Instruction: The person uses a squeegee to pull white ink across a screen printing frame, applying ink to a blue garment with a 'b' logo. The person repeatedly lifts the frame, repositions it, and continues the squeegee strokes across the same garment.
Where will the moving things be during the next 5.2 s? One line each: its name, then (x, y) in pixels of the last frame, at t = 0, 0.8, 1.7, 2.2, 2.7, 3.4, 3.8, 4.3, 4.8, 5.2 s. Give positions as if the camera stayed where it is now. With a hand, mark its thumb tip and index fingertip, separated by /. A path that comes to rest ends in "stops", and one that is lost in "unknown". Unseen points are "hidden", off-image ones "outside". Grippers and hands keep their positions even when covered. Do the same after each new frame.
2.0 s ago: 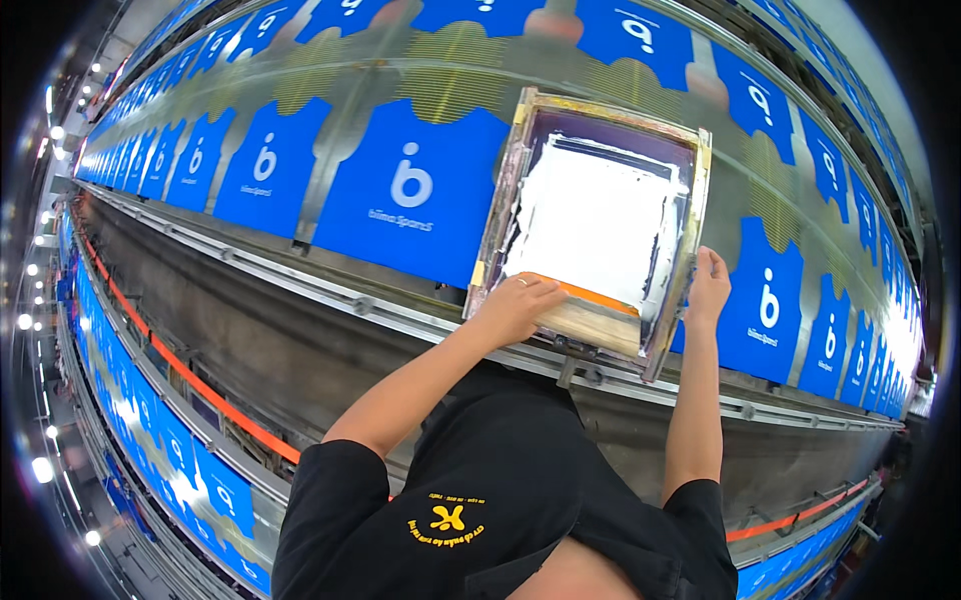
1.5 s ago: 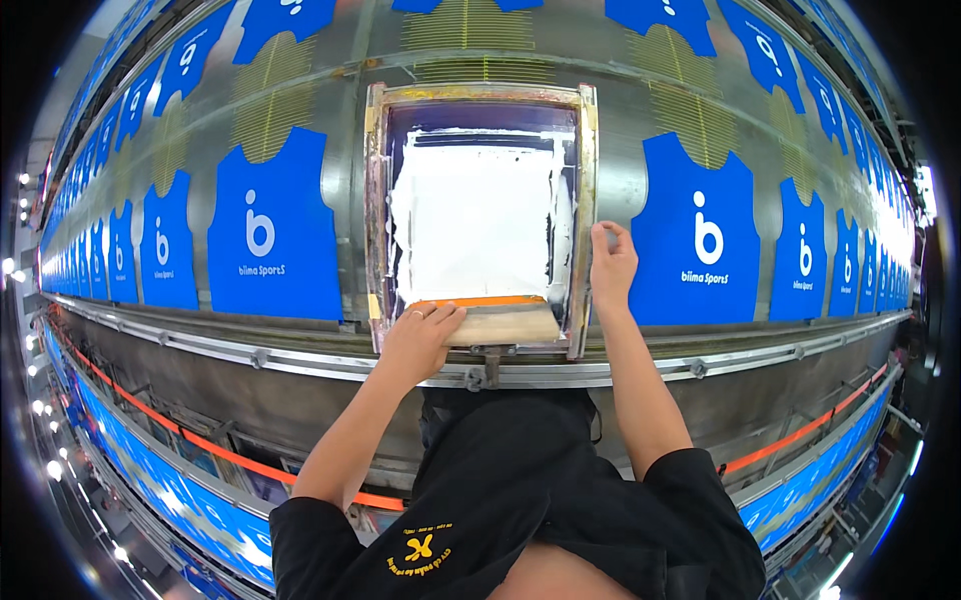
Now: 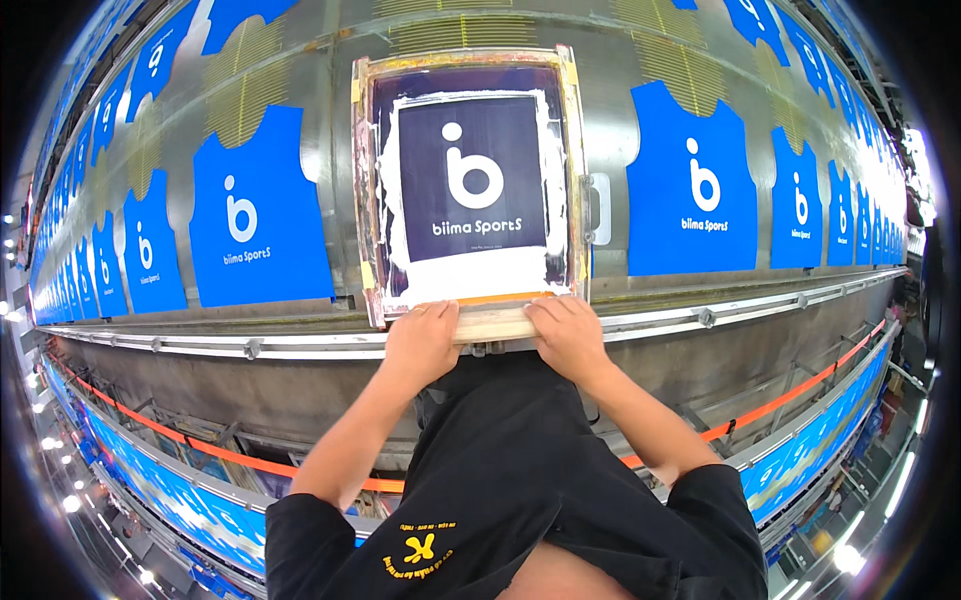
wooden screen printing frame: (471, 187) (471, 187) (471, 187) (471, 187) (471, 187) (473, 176) (327, 182) (279, 206) (257, 212) (257, 212)
wooden squeegee with orange blade: (493, 319) (483, 249) (485, 269) (470, 242) (482, 90) (475, 286) (327, 287) (246, 242) (258, 138) (261, 225)
left hand: (454, 335)/(453, 302) (439, 257)/(444, 232) (452, 275)/(444, 265) (461, 264)/(420, 246) (463, 108)/(446, 93) (437, 301)/(455, 277) (308, 303)/(308, 273) (224, 258)/(231, 238) (236, 160)/(229, 156) (241, 241)/(241, 227)
right hand: (534, 322)/(532, 304) (526, 251)/(525, 235) (516, 274)/(526, 260) (484, 253)/(511, 237) (612, 168)/(614, 176) (610, 142)/(618, 138) (434, 157)/(444, 157) (331, 190)/(348, 185) (269, 147)/(286, 123) (278, 235)/(280, 216)

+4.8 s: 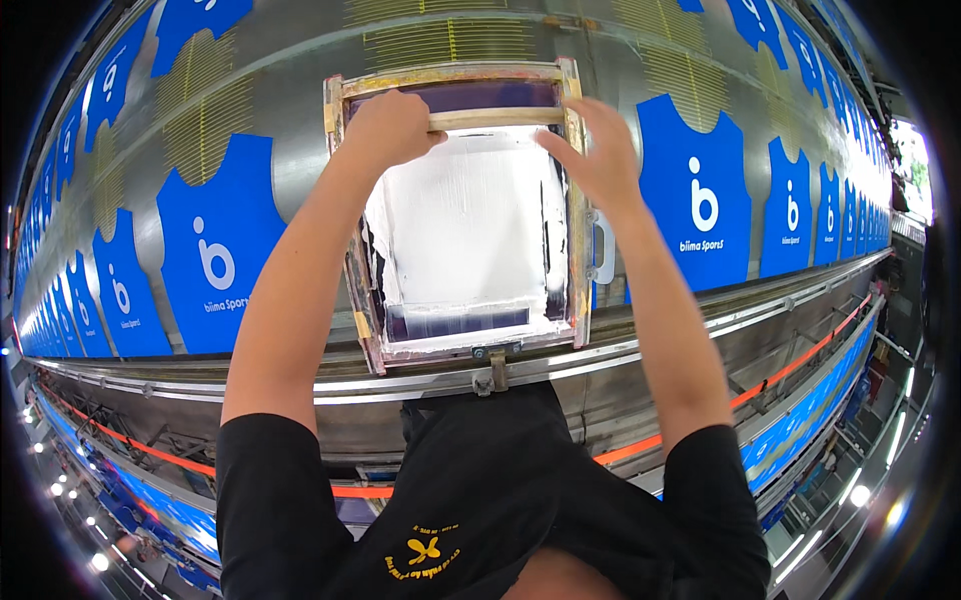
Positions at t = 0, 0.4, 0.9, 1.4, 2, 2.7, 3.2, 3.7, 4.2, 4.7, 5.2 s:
wooden screen printing frame: (464, 213) (464, 213) (464, 213) (464, 213) (464, 213) (464, 213) (464, 213) (472, 208) (468, 216) (274, 238) (259, 246)
wooden squeegee with orange blade: (480, 118) (480, 234) (490, 358) (477, 137) (477, 170) (498, 301) (498, 278) (483, 125) (481, 329) (280, 337) (226, 242)
left hand: (437, 140)/(413, 133) (438, 252)/(431, 233) (451, 376)/(444, 347) (445, 160)/(424, 151) (446, 200)/(419, 192) (472, 320)/(448, 305) (486, 301)/(449, 267) (455, 148)/(452, 124) (446, 351)/(463, 324) (257, 353)/(260, 327) (201, 261)/(208, 240)
right hand: (550, 141)/(574, 119) (514, 248)/(520, 225) (537, 357)/(530, 338) (509, 153)/(525, 140) (515, 190)/(532, 176) (529, 311)/(544, 296) (542, 260)/(558, 251) (601, 202)/(598, 205) (613, 183)/(614, 181) (366, 221)/(379, 215) (318, 238)/(334, 234)

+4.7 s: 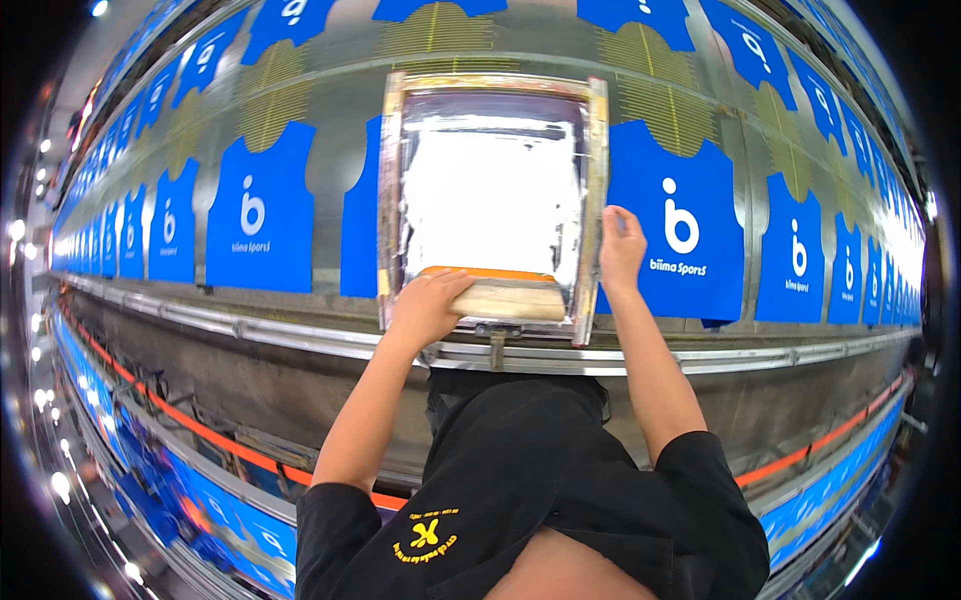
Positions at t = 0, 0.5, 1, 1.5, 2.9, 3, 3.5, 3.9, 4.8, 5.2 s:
wooden screen printing frame: (494, 206) (457, 212) (455, 208) (455, 208) (455, 208) (455, 208) (455, 208) (455, 208) (472, 213) (471, 206)
wooden squeegee with orange blade: (493, 295) (467, 185) (462, 131) (449, 287) (458, 241) (465, 172) (461, 249) (471, 269) (486, 128) (468, 235)
left hand: (455, 308)/(471, 281) (422, 196)/(437, 179) (439, 145)/(418, 138) (412, 300)/(414, 273) (424, 255)/(412, 243) (436, 194)/(414, 188) (420, 257)/(420, 246) (451, 287)/(426, 269) (456, 141)/(460, 127) (435, 255)/(452, 225)
right hand: (610, 212)/(610, 211) (562, 214)/(569, 217) (491, 138)/(513, 125) (491, 308)/(483, 280) (489, 253)/(503, 239) (491, 190)/(512, 179) (500, 267)/(500, 246) (486, 288)/(511, 273) (583, 216)/(584, 223) (585, 198)/(589, 199)

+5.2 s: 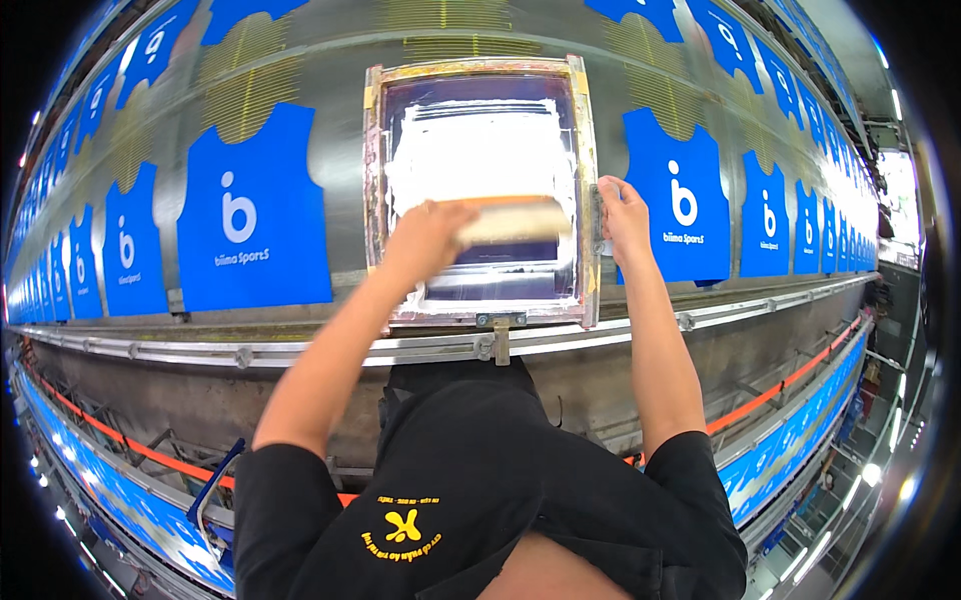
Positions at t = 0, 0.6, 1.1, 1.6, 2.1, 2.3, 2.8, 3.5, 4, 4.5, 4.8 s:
wooden screen printing frame: (482, 192) (350, 192) (251, 216) (261, 220) (245, 219) stops
wooden squeegee with orange blade: (493, 222) (356, 295) (245, 302) (234, 177) (247, 142) (252, 158) (252, 317) (250, 138) (243, 285) (253, 189) (248, 305)
left hand: (459, 245)/(474, 213) (329, 315)/(338, 284) (213, 319)/(220, 295) (207, 197)/(212, 181) (235, 161)/(225, 155) (238, 176)/(229, 170) (235, 331)/(232, 306) (235, 160)/(225, 154) (229, 291)/(222, 279) (238, 203)/(231, 195) (236, 313)/(226, 301)
right hand: (600, 181)/(599, 182) (472, 176)/(481, 173) (312, 209)/(328, 206) (325, 210)/(339, 204) (256, 147)/(273, 126) (263, 166)/(278, 152) (284, 332)/(269, 309) (267, 147)/(282, 136) (268, 288)/(266, 272) (268, 195)/(279, 182) (273, 311)/(273, 300)

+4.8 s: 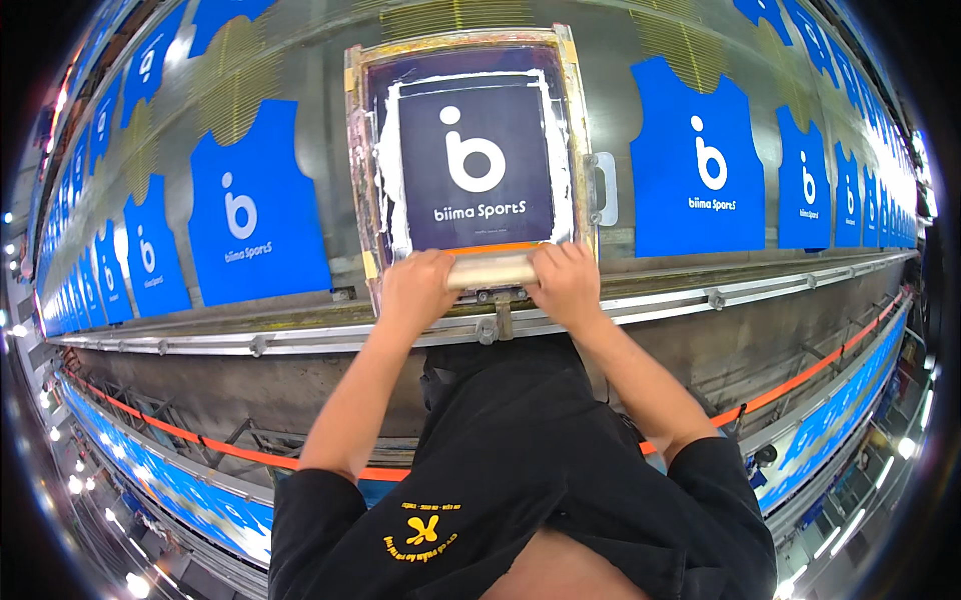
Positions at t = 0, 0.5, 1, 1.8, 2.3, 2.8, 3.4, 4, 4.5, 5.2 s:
wooden screen printing frame: (471, 162) (471, 162) (471, 162) (473, 173) (278, 201) (281, 205) (260, 212) stops
wooden squeegee with orange blade: (488, 267) (470, 234) (485, 77) (487, 283) (278, 294) (253, 202) (249, 137) (266, 306) (242, 176) (260, 281)
left hand: (464, 278)/(448, 264) (461, 258)/(426, 239) (468, 94)/(438, 82) (454, 306)/(470, 278) (258, 310)/(263, 283) (231, 224)/(238, 206) (237, 157)/(227, 157) (254, 323)/(246, 297) (229, 199)/(222, 195) (244, 290)/(239, 279)
right hand: (524, 272)/(534, 259) (489, 245)/(514, 227) (620, 143)/(624, 151) (621, 130)/(622, 136) (363, 169)/(375, 173) (341, 180)/(359, 183) (256, 145)/(274, 126) (295, 319)/(280, 299) (257, 182)/(267, 166) (282, 282)/(277, 270)

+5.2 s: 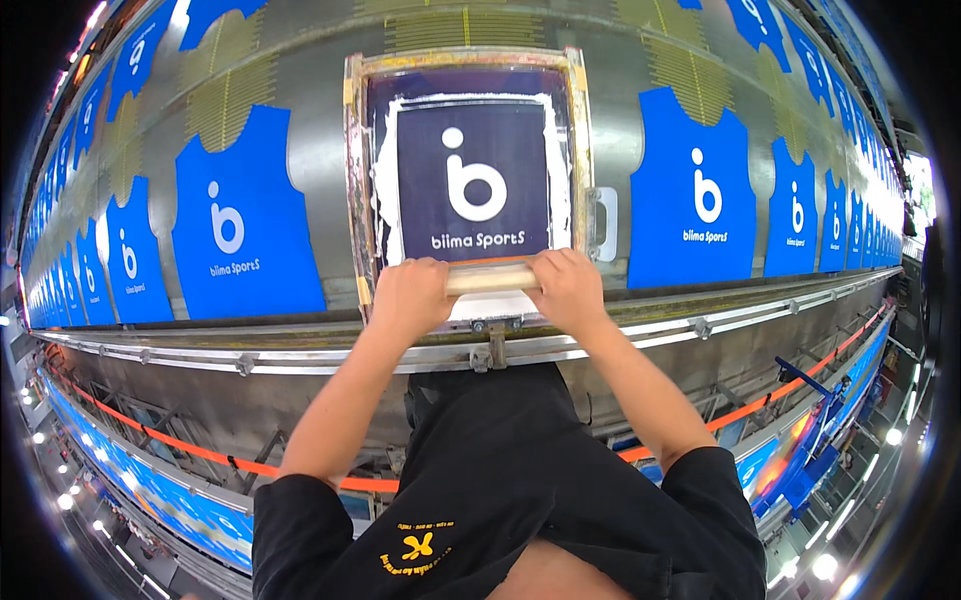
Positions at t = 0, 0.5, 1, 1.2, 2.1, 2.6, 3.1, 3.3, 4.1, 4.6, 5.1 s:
wooden screen printing frame: (470, 190) (470, 190) (470, 190) (470, 190) (478, 192) (473, 194) (272, 212) (247, 223) stops
wooden squeegee with orange blade: (488, 277) (485, 132) (506, 261) (506, 259) (485, 114) (484, 309) (280, 311) (250, 319) (236, 144) (245, 263) (251, 339)
left hand: (453, 288)/(441, 273) (454, 150)/(434, 141) (489, 283)/(458, 270) (498, 285)/(459, 263) (458, 134)/(459, 112) (456, 333)/(468, 303) (261, 328)/(262, 300) (232, 335)/(233, 309) (213, 168)/(208, 162) (228, 280)/(224, 261) (233, 348)/(229, 330)
right hand: (525, 281)/(531, 266) (511, 146)/(528, 131) (530, 275)/(553, 260) (521, 283)/(554, 260) (606, 180)/(606, 186) (620, 162)/(622, 163) (373, 189)/(383, 187) (327, 200)/(340, 199) (256, 150)/(278, 121) (273, 275)/(269, 253) (287, 346)/(273, 328)

